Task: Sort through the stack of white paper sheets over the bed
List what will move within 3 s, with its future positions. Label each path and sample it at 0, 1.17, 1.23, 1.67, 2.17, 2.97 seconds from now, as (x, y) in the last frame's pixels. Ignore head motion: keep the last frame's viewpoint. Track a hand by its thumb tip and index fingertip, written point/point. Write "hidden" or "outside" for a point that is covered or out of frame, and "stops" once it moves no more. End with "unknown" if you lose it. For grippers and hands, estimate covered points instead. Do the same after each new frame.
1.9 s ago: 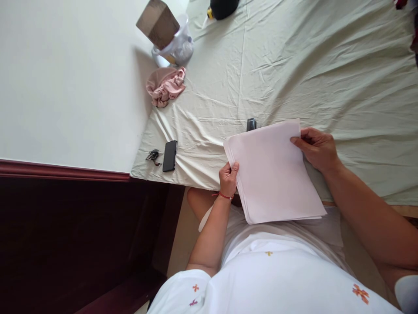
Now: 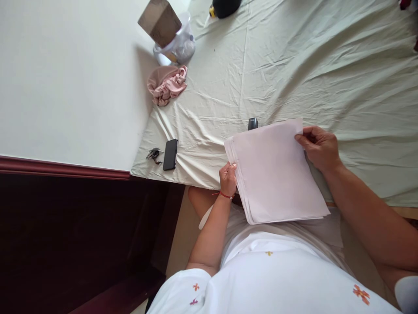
stack of white paper sheets: (276, 174) (266, 166) (258, 160) (259, 141) (262, 131) (263, 137)
left hand: (235, 163)/(240, 165) (234, 159)/(231, 153) (227, 157)/(223, 151) (219, 156)/(215, 151) (218, 160)/(211, 147) (230, 161)/(226, 149)
right hand: (295, 137)/(298, 136) (307, 129)/(309, 129) (313, 131)/(312, 136) (291, 192)/(284, 178) (299, 146)/(306, 145) (284, 156)/(287, 147)

